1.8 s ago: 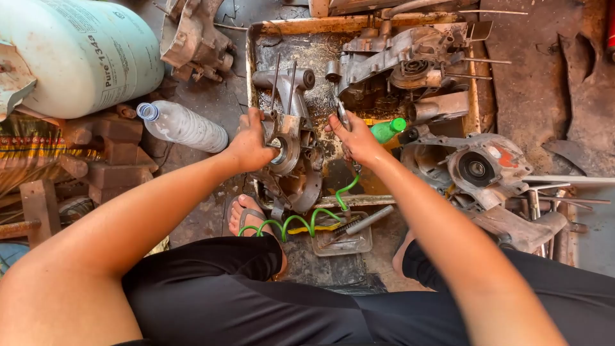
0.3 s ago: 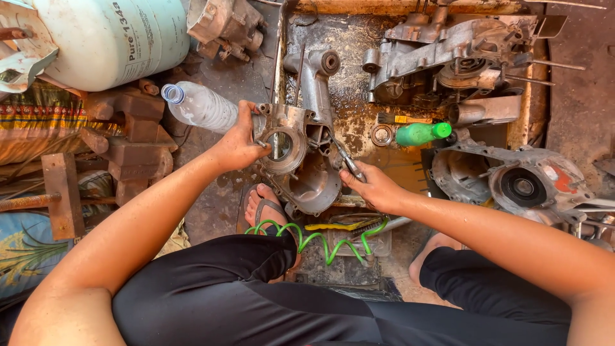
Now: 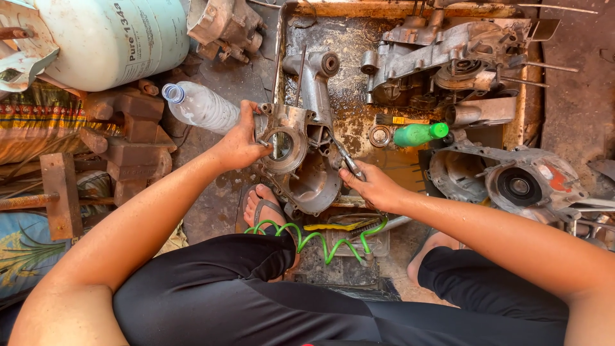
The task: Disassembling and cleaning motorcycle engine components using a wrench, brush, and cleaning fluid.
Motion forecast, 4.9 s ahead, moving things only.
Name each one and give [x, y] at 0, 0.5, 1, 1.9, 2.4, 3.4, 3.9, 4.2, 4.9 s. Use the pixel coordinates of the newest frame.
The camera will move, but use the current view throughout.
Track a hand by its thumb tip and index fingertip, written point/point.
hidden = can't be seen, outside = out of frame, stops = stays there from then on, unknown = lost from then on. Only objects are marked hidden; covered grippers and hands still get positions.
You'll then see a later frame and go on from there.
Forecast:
air blow gun with green coiled hose: [351, 164] [352, 166] [353, 170] [343, 208] [341, 215] [337, 211] [336, 208] [328, 186] [318, 176]
right hand: [342, 170]/[348, 188] [340, 170]/[346, 185] [342, 173]/[348, 190] [333, 216]/[352, 219] [336, 223]/[352, 226] [329, 220]/[345, 219] [327, 218]/[342, 216] [318, 193]/[326, 193] [305, 176]/[315, 192]

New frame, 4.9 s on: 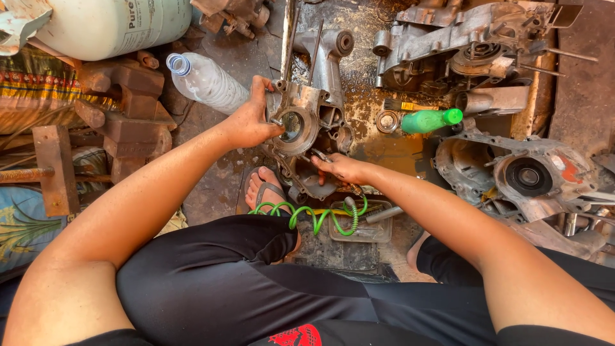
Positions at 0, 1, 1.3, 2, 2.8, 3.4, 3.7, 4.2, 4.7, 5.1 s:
metal crankcase half with studs: [313, 117] [313, 119] [313, 119] [313, 118] [335, 124] [342, 132] [344, 141] [364, 134] [362, 144] [350, 130]
air blow gun with green coiled hose: [324, 159] [325, 158] [325, 162] [325, 162] [409, 168] [438, 127] [476, 151] [456, 216] [423, 177] [391, 161]
left hand: [279, 129]/[272, 96] [281, 131]/[273, 98] [281, 130]/[273, 98] [279, 127]/[273, 95] [316, 131]/[306, 95] [356, 138]/[342, 98] [369, 137]/[352, 96] [390, 128]/[376, 91] [392, 130]/[384, 92] [345, 134]/[335, 88]
right hand: [311, 158]/[321, 176] [316, 157]/[328, 176] [314, 162]/[327, 183] [315, 162]/[326, 181] [397, 170]/[396, 179] [427, 131]/[395, 139] [465, 149]/[437, 163] [436, 205]/[447, 212] [416, 167]/[411, 176] [381, 159]/[387, 159]

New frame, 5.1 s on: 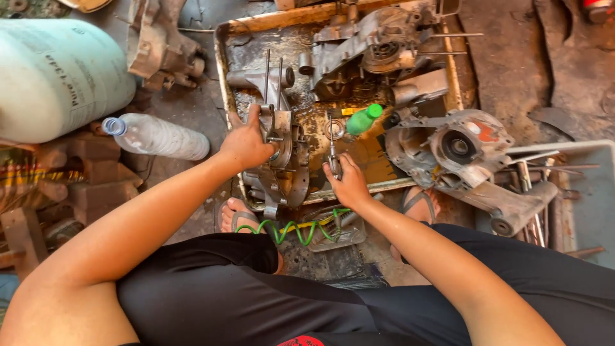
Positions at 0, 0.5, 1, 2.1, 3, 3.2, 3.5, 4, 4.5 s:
metal crankcase half with studs: [282, 146] [257, 142] [249, 148] stops
air blow gun with green coiled hose: [334, 164] [323, 161] [332, 162] [305, 169] [303, 169] [305, 169] [308, 171] [314, 192] [316, 201]
left hand: [276, 151]/[258, 114] [224, 150]/[210, 125] [211, 160]/[198, 137] [206, 161]/[197, 137] stops
right hand: [324, 166]/[332, 164] [315, 169]/[316, 173] [324, 164]/[330, 178] [295, 174]/[311, 187] [294, 174]/[312, 188] [294, 173]/[309, 185] [300, 176]/[315, 186] [307, 199]/[323, 199] [309, 206]/[327, 209]

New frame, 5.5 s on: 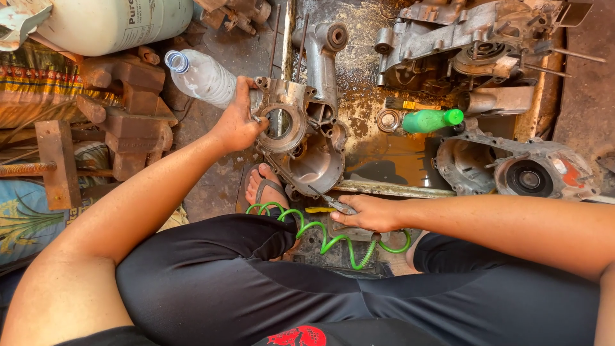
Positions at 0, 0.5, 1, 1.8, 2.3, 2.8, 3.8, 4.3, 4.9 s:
air blow gun with green coiled hose: [341, 206] [324, 190] [321, 186] [341, 187] [329, 172] [324, 182] [332, 181] [307, 144] [300, 144]
right hand: [333, 213]/[349, 215] [313, 194]/[328, 196] [308, 191]/[323, 193] [330, 193]/[347, 199] [321, 179]/[334, 175] [315, 194]/[332, 186] [324, 194]/[338, 186] [296, 154]/[313, 153] [286, 151]/[306, 148]

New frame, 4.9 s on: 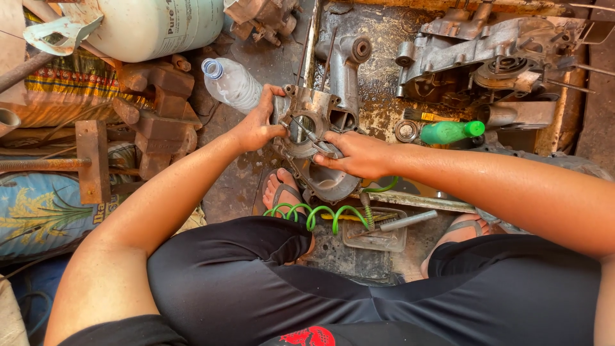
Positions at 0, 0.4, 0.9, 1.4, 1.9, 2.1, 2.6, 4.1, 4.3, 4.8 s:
air blow gun with green coiled hose: [327, 148] [326, 153] [328, 156] [325, 162] [327, 166] [329, 168] [328, 169] [338, 175] [343, 175] [350, 169]
right hand: [314, 153]/[332, 152] [314, 159]/[332, 160] [316, 161]/[335, 161] [315, 170]/[334, 169] [317, 173]/[334, 170] [319, 174]/[336, 171] [317, 178]/[334, 174] [329, 182]/[347, 179] [333, 181]/[351, 178] [341, 176]/[360, 174]

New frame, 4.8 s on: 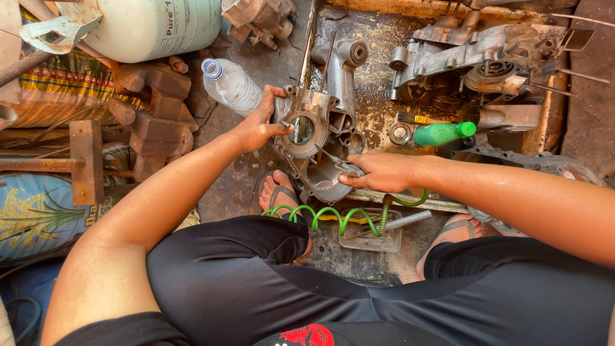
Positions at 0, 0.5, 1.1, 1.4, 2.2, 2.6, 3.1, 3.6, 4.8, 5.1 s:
air blow gun with green coiled hose: [348, 167] [347, 161] [343, 149] [341, 149] [335, 144] [338, 141] [337, 138] [343, 142] [337, 152] [335, 148]
right hand: [340, 174]/[357, 173] [340, 167]/[357, 168] [335, 156]/[354, 156] [333, 155]/[350, 154] [326, 149]/[344, 150] [328, 147]/[346, 149] [329, 142]/[343, 142] [333, 150]/[351, 149] [327, 158]/[347, 156] [324, 154]/[342, 153]

